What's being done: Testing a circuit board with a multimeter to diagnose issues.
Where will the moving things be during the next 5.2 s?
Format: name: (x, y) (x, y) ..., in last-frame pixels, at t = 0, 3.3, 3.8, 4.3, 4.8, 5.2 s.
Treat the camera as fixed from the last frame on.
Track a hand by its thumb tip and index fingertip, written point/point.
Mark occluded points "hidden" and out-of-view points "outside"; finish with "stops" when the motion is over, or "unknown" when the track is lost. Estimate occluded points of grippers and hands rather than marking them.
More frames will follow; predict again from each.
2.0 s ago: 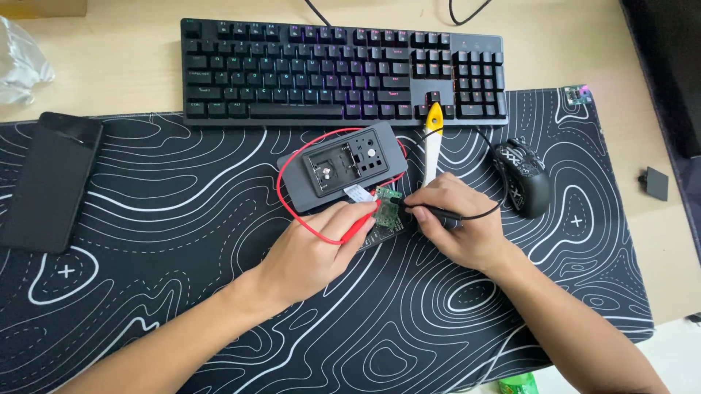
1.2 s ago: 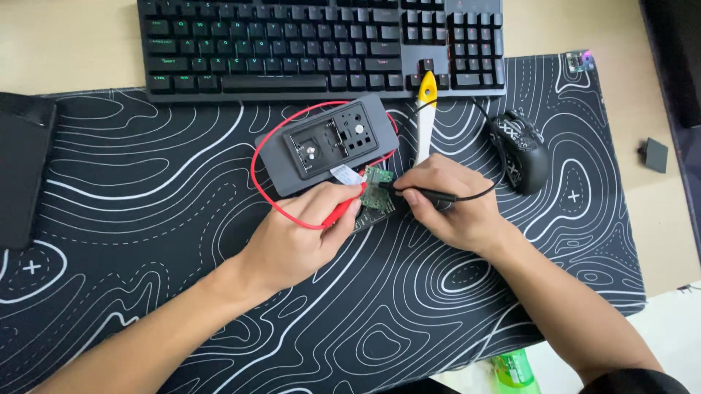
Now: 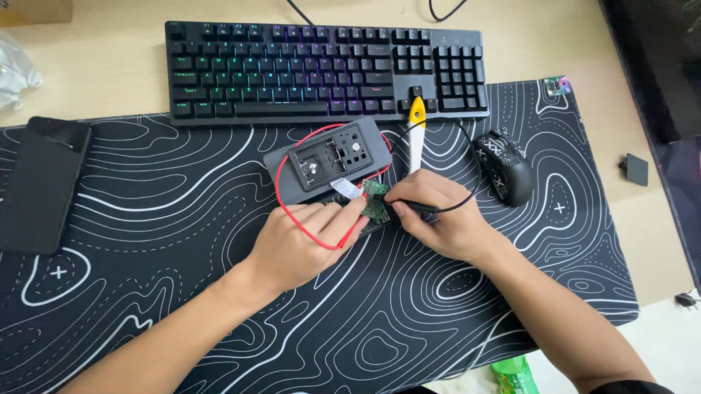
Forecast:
red multimeter probe: (349, 231) (71, 204) (328, 214) (343, 232) (345, 250) (347, 252)
black multimeter probe: (413, 207) (416, 192) stops
left hand: (360, 215)/(361, 203) (157, 235)/(150, 221) (350, 222)/(355, 202) (349, 220)/(368, 207) (343, 228)/(366, 213) (334, 228)/(364, 214)

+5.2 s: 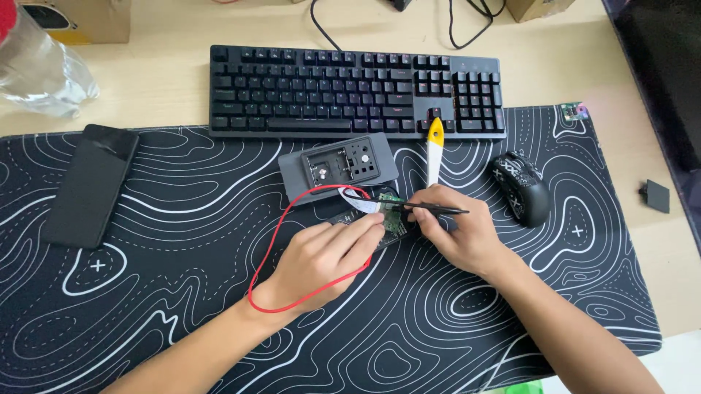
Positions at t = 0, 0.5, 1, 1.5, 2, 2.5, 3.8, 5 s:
black multimeter probe: (436, 209) (436, 209) (438, 209) (438, 209) (438, 208) (437, 208) (432, 221) (423, 233)
left hand: (355, 238)/(384, 227) (355, 236)/(383, 223) (358, 234)/(382, 223) (363, 231)/(380, 221) (368, 233)/(377, 225) (371, 234)/(382, 224) (377, 229)/(378, 220) (379, 232)/(379, 217)
right hand: (419, 206)/(409, 202) (420, 206)/(411, 202) (421, 207)/(411, 203) (420, 206)/(411, 204) (420, 205)/(411, 202) (420, 206)/(411, 203) (410, 217)/(403, 213) (405, 226)/(400, 216)

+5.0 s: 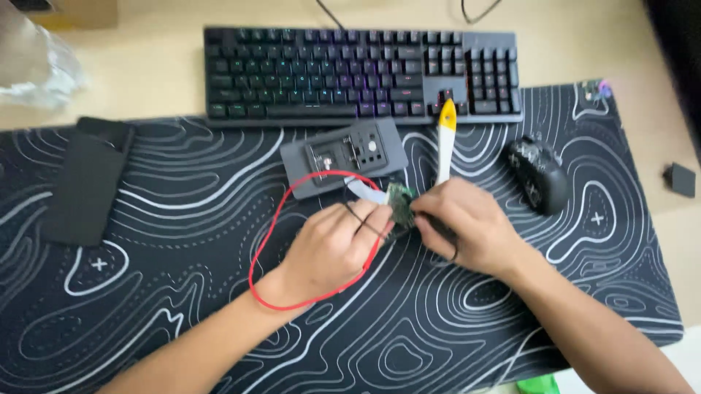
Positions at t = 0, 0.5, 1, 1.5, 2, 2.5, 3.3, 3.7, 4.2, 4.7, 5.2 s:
red multimeter probe: (375, 248) (374, 248) (374, 246) (374, 245) (375, 245) (374, 245) (371, 234) stops
black multimeter probe: (436, 227) (436, 234) (452, 198) (455, 188) (455, 188) (453, 190) (454, 197) (454, 196) (451, 198) (450, 195) (456, 210)
right hand: (416, 219)/(411, 209) (415, 228)/(408, 221) (442, 189)/(429, 201) (446, 175)/(431, 189) (445, 174)/(431, 192) (444, 176)/(431, 193) (440, 185)/(426, 197) (442, 184)/(426, 198) (439, 186)/(425, 202) (442, 182)/(426, 196) (418, 208)/(413, 201)

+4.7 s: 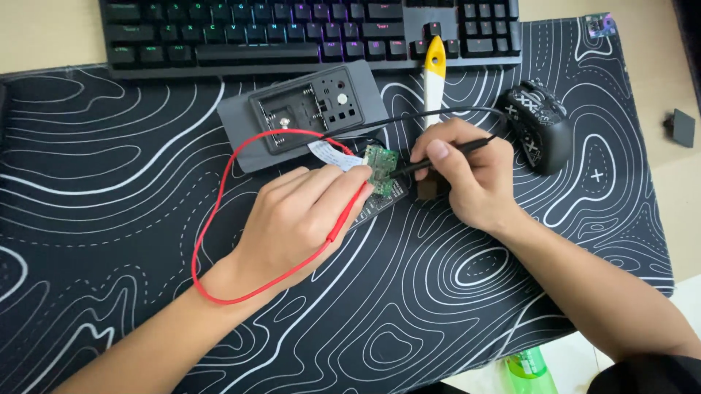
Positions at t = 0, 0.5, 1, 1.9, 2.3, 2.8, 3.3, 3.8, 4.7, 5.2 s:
black multimeter probe: (442, 155) (450, 174) (450, 176) (447, 176) (445, 174) (449, 173) (448, 178) (448, 178) (448, 176) (442, 176)
left hand: (366, 186)/(372, 176) (368, 186)/(368, 176) (368, 186)/(371, 176) (372, 186)/(383, 167) (371, 185)/(380, 170) stops
right hand: (433, 140)/(412, 158) (404, 174)/(397, 165) (402, 171)/(395, 170) (403, 169)/(397, 170) (404, 166)/(396, 167) (402, 168)/(396, 169) (402, 175)/(397, 175) (401, 174)/(396, 174) (404, 173)/(399, 173) (399, 174)/(394, 170)

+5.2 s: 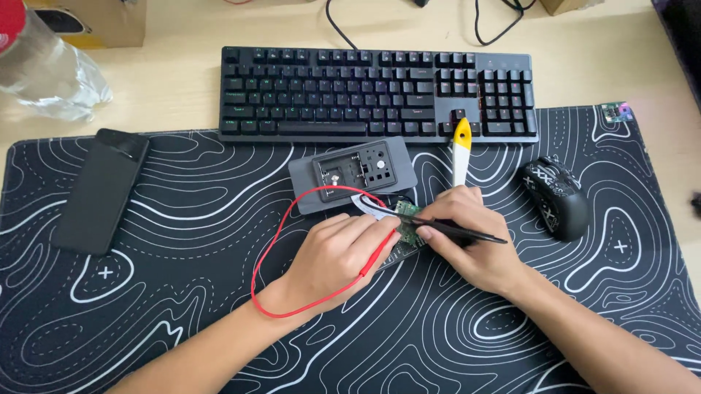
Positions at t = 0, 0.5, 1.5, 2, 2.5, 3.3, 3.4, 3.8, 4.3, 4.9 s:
black multimeter probe: (458, 232) (468, 212) (464, 229) (464, 226) (466, 223) (465, 224) (465, 227) (463, 230) (461, 230) (450, 238)
right hand: (421, 227)/(417, 223) (436, 215)/(435, 206) (434, 218)/(428, 217) (433, 214)/(427, 212) (438, 211)/(431, 208) (434, 212)/(428, 210) (434, 215)/(426, 212) (432, 218)/(426, 216) (432, 217)/(427, 214) (424, 231)/(419, 221)

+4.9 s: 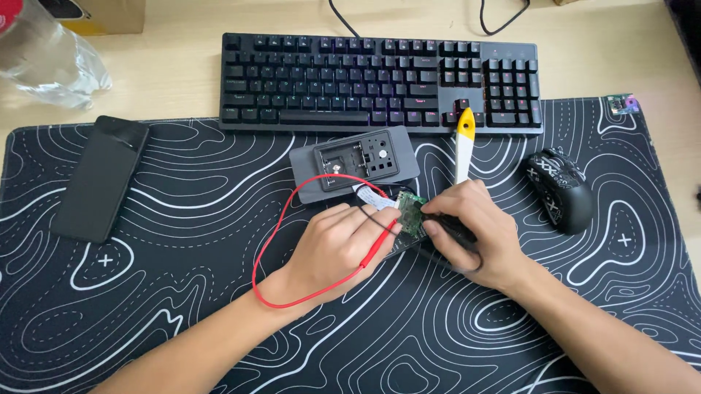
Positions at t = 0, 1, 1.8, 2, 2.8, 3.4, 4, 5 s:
black multimeter probe: (453, 230) (466, 223) (450, 233) (462, 229) (470, 218) (471, 217) stops
right hand: (427, 222)/(422, 212) (435, 213)/(427, 212) (424, 227)/(417, 220) (429, 220)/(424, 215) (439, 208)/(430, 210) (439, 210)/(432, 213) (440, 201)/(433, 202) (427, 208)/(429, 204)

